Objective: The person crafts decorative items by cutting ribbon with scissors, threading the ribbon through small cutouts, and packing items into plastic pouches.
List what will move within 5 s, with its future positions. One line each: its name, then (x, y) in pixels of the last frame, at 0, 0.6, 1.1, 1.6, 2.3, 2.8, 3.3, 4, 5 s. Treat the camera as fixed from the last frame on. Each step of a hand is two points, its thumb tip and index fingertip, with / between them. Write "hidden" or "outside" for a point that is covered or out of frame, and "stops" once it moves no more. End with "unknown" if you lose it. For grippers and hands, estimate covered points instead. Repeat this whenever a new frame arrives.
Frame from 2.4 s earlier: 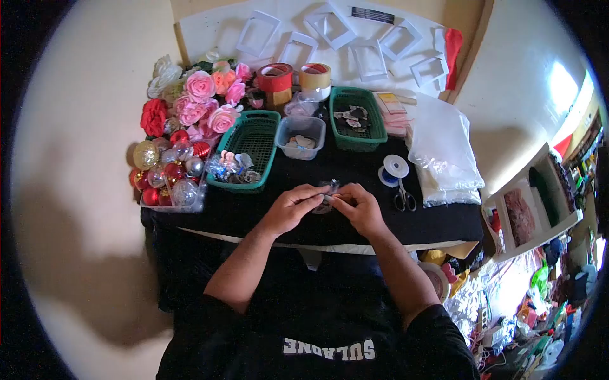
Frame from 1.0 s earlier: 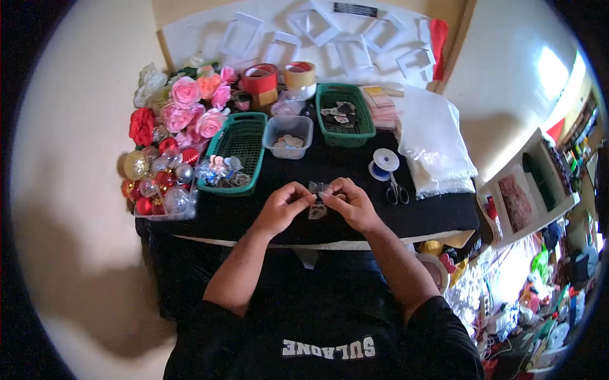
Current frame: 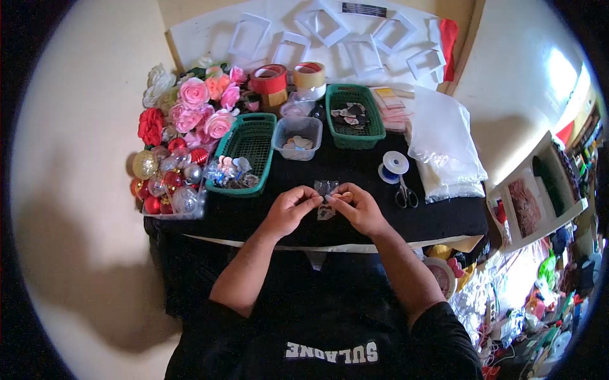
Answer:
clear pouch with cutout, ribbon and heart tag: (325, 200) (328, 199) (327, 199) (326, 197) (323, 212) (246, 168) (248, 168) (247, 174) (246, 175)
left hand: (319, 200)/(319, 200) (320, 204)/(320, 204) (318, 200)/(321, 203) (315, 195)/(317, 195) (320, 203)/(319, 199) (234, 154)/(225, 143) (234, 164)/(231, 156) (239, 169)/(234, 165) (315, 209)/(311, 194)
right hand: (331, 200)/(332, 196) (334, 197)/(336, 197) (334, 199)/(336, 200) (332, 201)/(336, 201) (329, 212)/(331, 208) (331, 204)/(330, 200) (331, 203)/(330, 203) (329, 204)/(330, 206) (327, 176)/(333, 175)

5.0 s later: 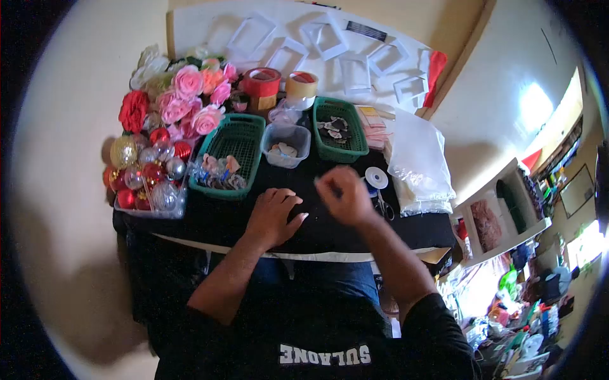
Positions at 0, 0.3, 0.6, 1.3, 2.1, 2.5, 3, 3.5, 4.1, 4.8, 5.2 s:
small printed figure cutout: hidden hidden hidden (340, 116) (305, 215) (305, 215) (305, 215) (305, 215) (305, 215) (312, 189) (311, 192)
small clear plastic pouch: hidden hidden hidden hidden hidden hidden (415, 202) (333, 214) (298, 200) (289, 203) (299, 208)
left hand: (301, 217)/(298, 201) (302, 217)/(297, 201) (302, 219)/(298, 202) (304, 216)/(297, 190) (312, 221)/(308, 204) (313, 222)/(309, 202) (311, 221)/(307, 198) (309, 215)/(302, 193) (293, 201)/(289, 201) (287, 194)/(287, 196) (297, 203)/(292, 200)
right hand: (321, 185)/(325, 185) (333, 124)/(341, 121) (331, 129)/(335, 124) (347, 118)/(345, 119) (410, 191)/(415, 184) (408, 195)/(414, 190) (422, 191)/(423, 190) (346, 212)/(342, 208) (340, 199)/(340, 198) (315, 180)/(316, 180) (322, 177)/(319, 178)

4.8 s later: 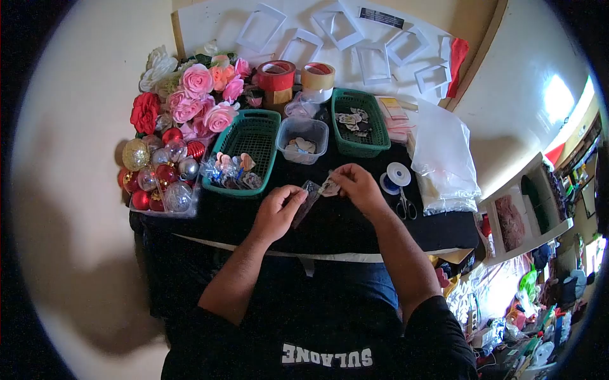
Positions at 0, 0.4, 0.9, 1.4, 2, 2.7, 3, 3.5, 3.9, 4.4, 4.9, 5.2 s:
small printed figure cutout: (330, 187) (329, 190) (320, 199) (320, 201) (320, 202) (317, 201) (317, 200) (319, 199) (317, 202) stops
small clear plastic pouch: (305, 202) (316, 207) (312, 212) stops
left hand: (302, 193)/(303, 194) (313, 202)/(309, 199) stops
right hand: (333, 178)/(334, 177) (340, 175)/(338, 175) (330, 187)/(326, 186) (330, 189)/(325, 189) (331, 191)/(328, 184) (329, 195)/(324, 187) (328, 194)/(325, 185) (333, 188)/(331, 183) (331, 193)/(326, 189) (329, 192)/(324, 193) (330, 188)/(324, 195) (331, 187)/(325, 194)

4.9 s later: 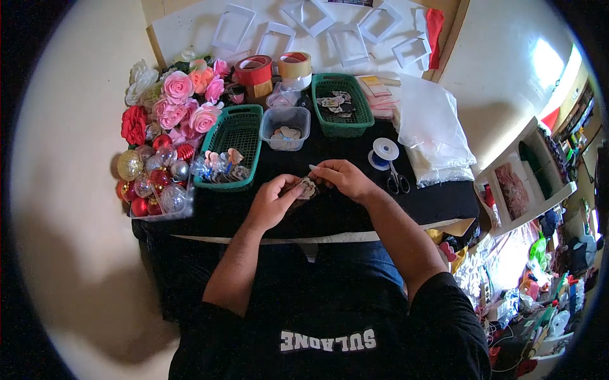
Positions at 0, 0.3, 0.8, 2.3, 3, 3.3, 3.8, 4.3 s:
small printed figure cutout: (306, 189) (306, 188) (302, 186) (299, 187) (301, 180) (296, 188) (293, 186) (300, 185)
small clear plastic pouch: (302, 197) (301, 196) (297, 193) (295, 193) (298, 186) (297, 186) (298, 178) (305, 175)
left hand: (302, 187)/(302, 183) (300, 186)/(300, 182) (298, 185)/(298, 180) (296, 184)/(296, 178) (296, 181)/(297, 175) (295, 180)/(296, 175) (289, 178)/(290, 170) (303, 187)/(299, 174)
right hand: (315, 169)/(311, 178) (316, 169)/(312, 177) (312, 178)/(310, 180) (313, 186)/(309, 179) (313, 180)/(312, 175) (309, 191)/(306, 183) (307, 186)/(304, 182) (327, 172)/(332, 164)

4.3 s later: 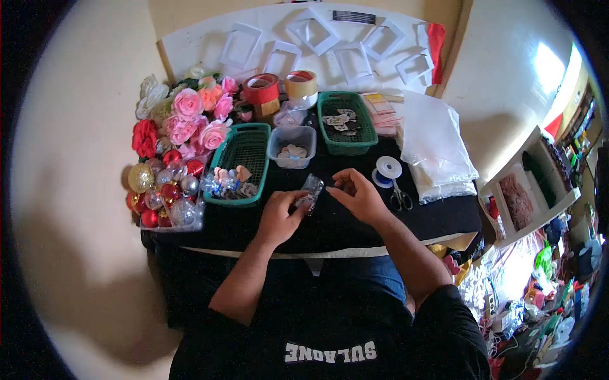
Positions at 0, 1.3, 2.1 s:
black-handled scissors: (400, 198) (408, 216) (363, 233)
left hand: (308, 204)/(304, 192) (382, 201)/(376, 199) (331, 213)/(326, 211)
right hand: (331, 191)/(336, 183) (410, 230)/(410, 218) (360, 233)/(355, 234)

